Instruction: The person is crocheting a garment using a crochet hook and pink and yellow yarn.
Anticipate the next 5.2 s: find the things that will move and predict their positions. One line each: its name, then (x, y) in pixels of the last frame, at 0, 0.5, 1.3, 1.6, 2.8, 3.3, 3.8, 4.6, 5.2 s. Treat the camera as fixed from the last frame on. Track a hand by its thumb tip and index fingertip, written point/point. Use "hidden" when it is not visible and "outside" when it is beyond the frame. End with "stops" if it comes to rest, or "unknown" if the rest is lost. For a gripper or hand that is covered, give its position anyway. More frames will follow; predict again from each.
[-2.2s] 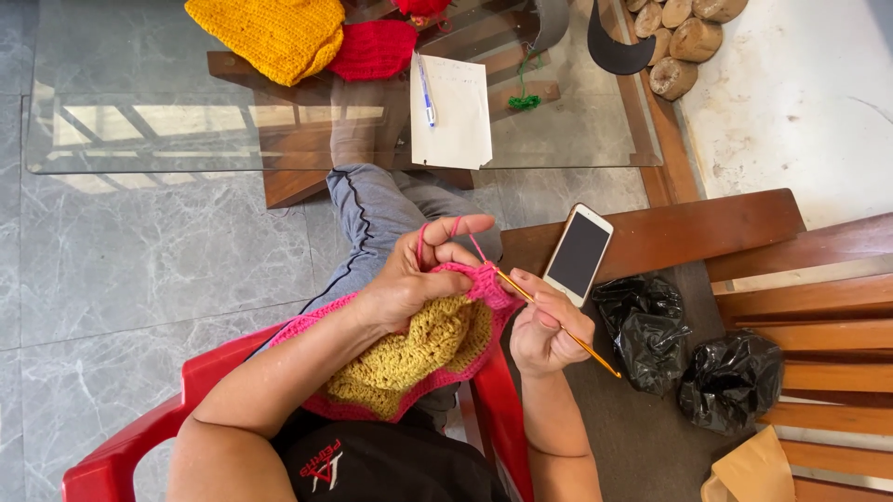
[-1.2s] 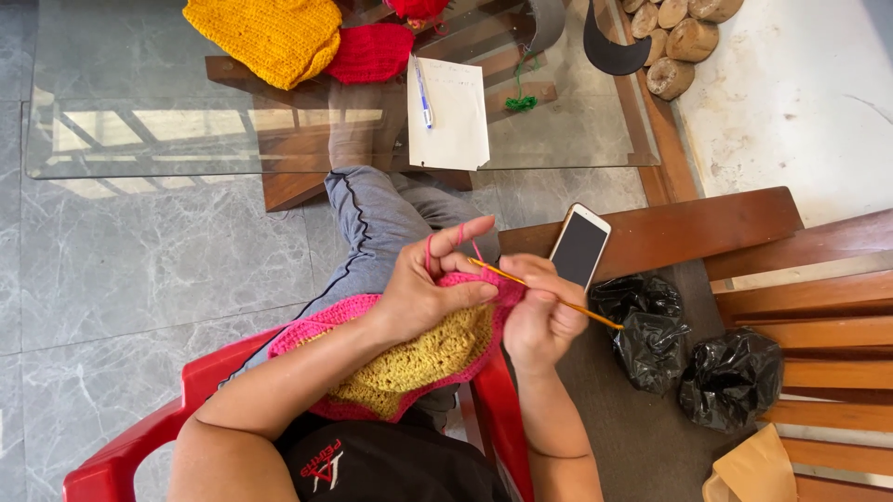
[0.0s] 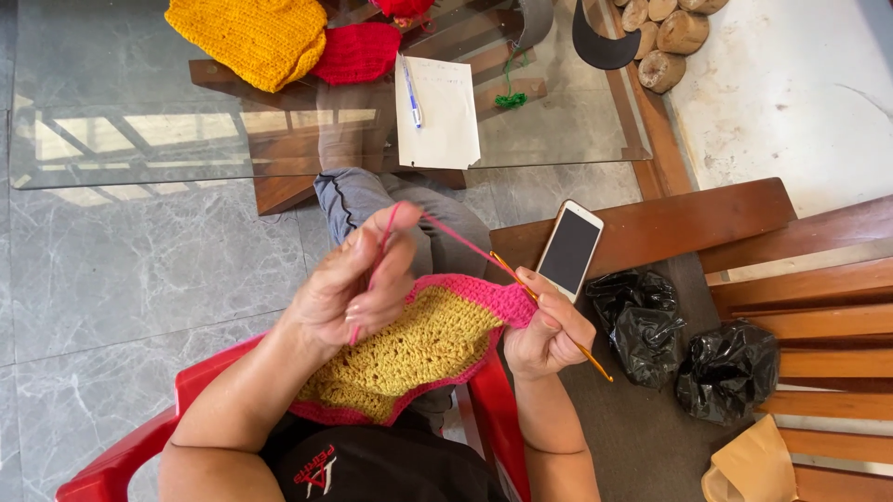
golden crochet hook: (553, 317) (559, 325) (537, 322) (555, 285) (553, 301) (546, 290) (541, 297) (508, 303) (559, 311)
left hand: (355, 237)/(409, 216) (378, 278)/(389, 292) (479, 304)/(468, 206) (461, 291)/(468, 219) (455, 285)/(457, 254) (455, 292)/(448, 296) (413, 281)/(436, 186) (471, 296)/(440, 201) (458, 298)/(453, 196)
right hand: (547, 318)/(551, 300) (548, 326)/(557, 308) (533, 313)/(542, 304) (566, 288)/(552, 279) (553, 306)/(545, 295) (550, 291)/(537, 286) (547, 300)/(534, 292) (501, 302)/(511, 291) (555, 311)/(553, 295)

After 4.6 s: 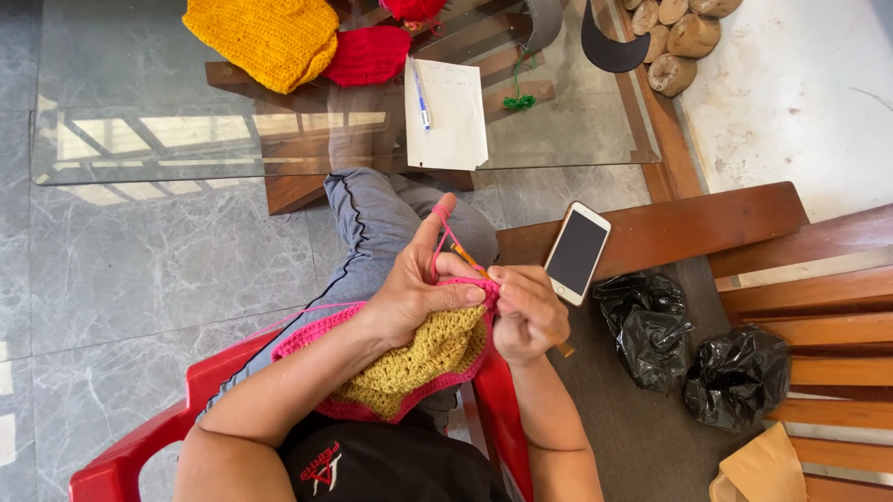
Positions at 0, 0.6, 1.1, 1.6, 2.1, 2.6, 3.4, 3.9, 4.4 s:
golden crochet hook: (512, 298) (562, 307) (511, 307) (506, 300) (543, 319) (558, 310) (518, 282) (426, 284) (426, 285)
left hand: (475, 292)/(446, 199) (462, 294)/(458, 194) (478, 299)/(454, 212) (471, 290)/(448, 208) (462, 292)/(466, 216) (454, 300)/(480, 243) (452, 302)/(460, 259) (343, 190)/(350, 193) (335, 183)/(347, 185)
right hand: (505, 298)/(515, 287) (558, 307)/(557, 292) (488, 295)/(496, 288) (494, 296)/(500, 285) (534, 318)/(540, 302) (563, 311)/(554, 299) (491, 273)/(485, 266) (426, 283)/(416, 287) (425, 282)/(413, 288)

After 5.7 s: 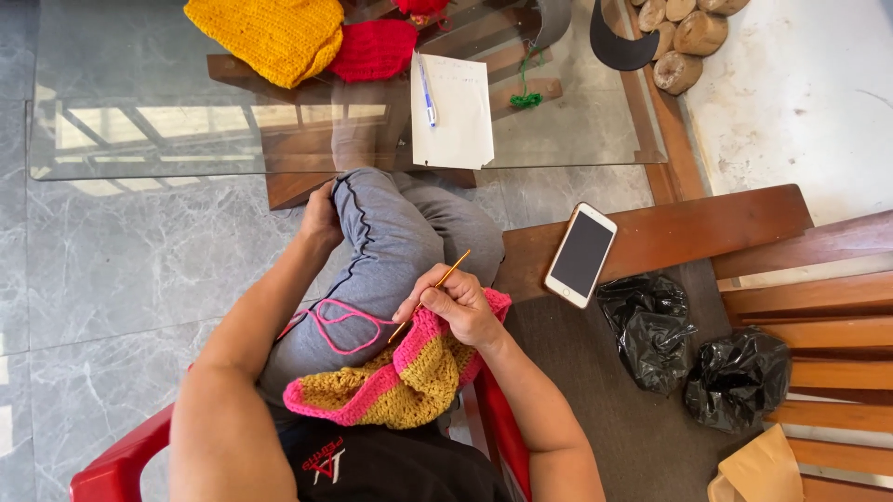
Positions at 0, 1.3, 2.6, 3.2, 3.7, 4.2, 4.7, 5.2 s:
golden crochet hook: (430, 296) (449, 286) (618, 331) (628, 444) (576, 315) (602, 329) (582, 298) (587, 319)
pink and yellow crochet piece: (405, 374) (408, 379) (479, 407) (494, 439) (450, 389) (446, 375) (442, 367) (440, 366)
left hand: (343, 177)/(363, 176) (322, 222)/(322, 206) (390, 358)/(419, 379) (495, 419)/(492, 425) (443, 300)/(443, 332) (438, 267)/(412, 248) (513, 247)/(482, 154) (477, 320)/(463, 198)
right hand: (428, 293)/(418, 297) (449, 276)/(438, 281) (601, 328)/(584, 325) (616, 426)/(600, 413) (555, 300)/(548, 290) (583, 307)/(582, 290) (562, 279)/(563, 270) (577, 311)/(584, 292)

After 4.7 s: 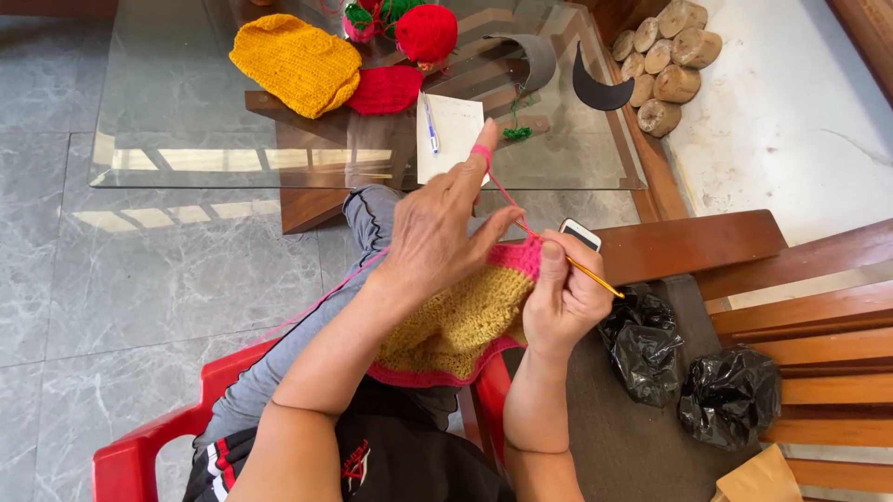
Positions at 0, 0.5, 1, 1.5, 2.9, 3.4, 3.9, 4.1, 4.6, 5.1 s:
golden crochet hook: (569, 259) (573, 275) (562, 268) (557, 255) (547, 263) (571, 250) (569, 248) (570, 249) (564, 251) (558, 262)
left hand: (511, 212)/(485, 135) (481, 264)/(470, 166) (502, 268)/(442, 154) (496, 279)/(478, 160) (500, 286)/(474, 162) (496, 287)/(490, 177) (487, 279)/(487, 180) (489, 278)/(485, 176) (492, 278)/(465, 157) (491, 277)/(452, 148)
right hand: (552, 242)/(553, 237) (565, 266)/(570, 254) (558, 270)/(554, 255) (575, 258)/(560, 249) (553, 263)/(538, 255) (587, 246)/(570, 243) (588, 243)/(568, 243) (586, 246)/(565, 242) (578, 250)/(557, 243) (546, 258)/(535, 253)

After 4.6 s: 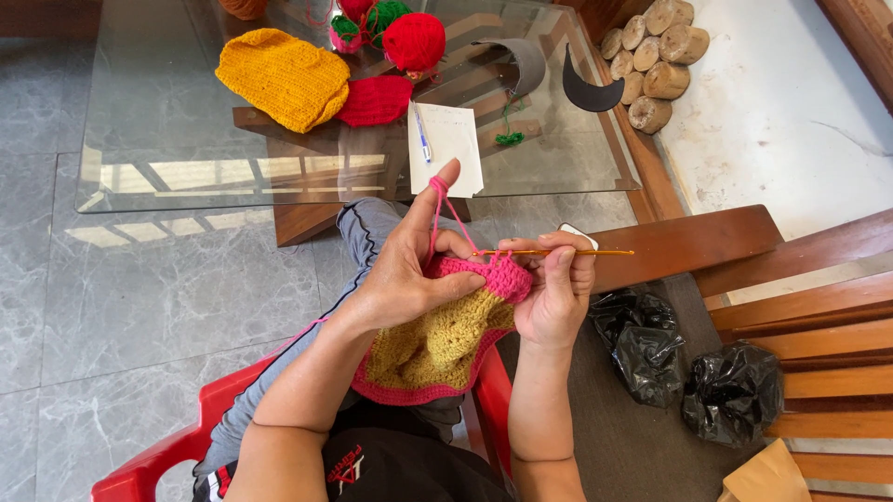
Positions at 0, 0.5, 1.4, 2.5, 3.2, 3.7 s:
golden crochet hook: (554, 252) (548, 263) (551, 255) (539, 268) (556, 253) (558, 253)
right hand: (567, 251)/(547, 244) (535, 261)/(524, 255) (549, 251)/(534, 248) (527, 266)/(517, 260) (557, 254)/(541, 245) (558, 254)/(545, 247)

